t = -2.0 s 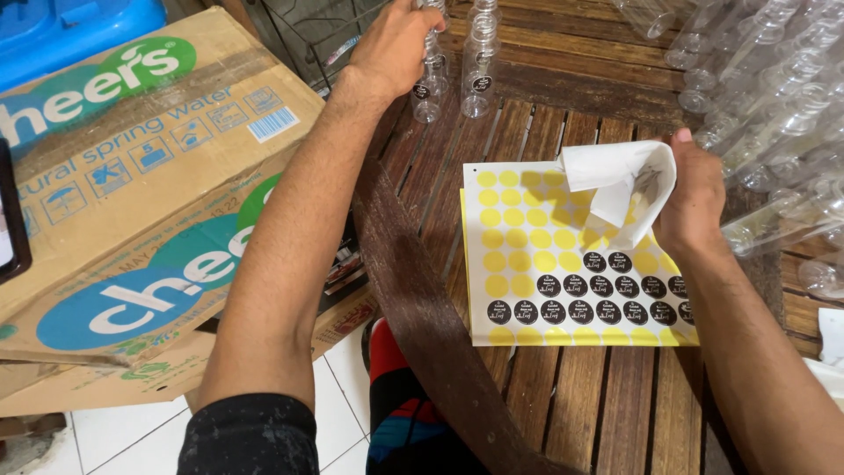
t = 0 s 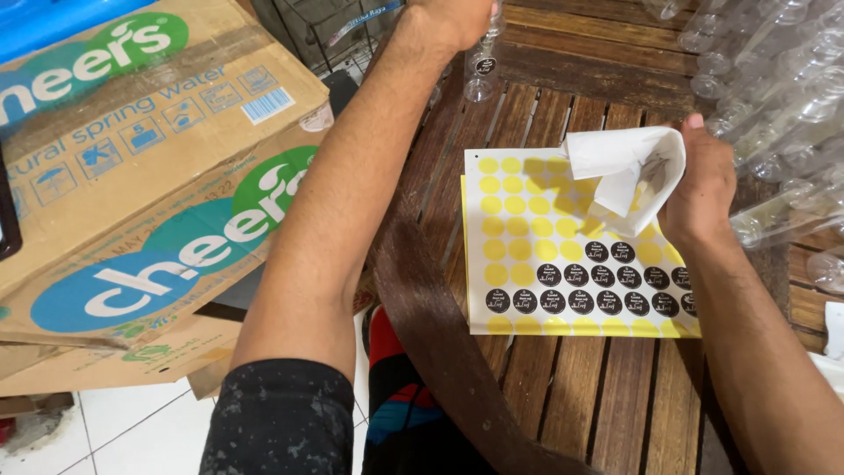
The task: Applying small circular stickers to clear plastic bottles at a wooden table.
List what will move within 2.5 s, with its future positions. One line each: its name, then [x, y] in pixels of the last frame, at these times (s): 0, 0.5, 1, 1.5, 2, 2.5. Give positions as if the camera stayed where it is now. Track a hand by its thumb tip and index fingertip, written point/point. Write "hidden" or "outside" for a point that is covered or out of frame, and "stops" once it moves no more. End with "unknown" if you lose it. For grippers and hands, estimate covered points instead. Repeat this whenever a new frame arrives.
clear plastic bottle with black sticker: hidden [491, 64] [566, 126] [558, 144] [615, 149] [609, 149]
white paper tissue: [632, 172] [630, 170] [784, 132] [776, 118] [653, 152] [650, 151]
right hand: [697, 118]/[667, 158] [698, 114]/[683, 163] outside outside/[837, 81] [706, 148]/[674, 132] [686, 126]/[658, 113]

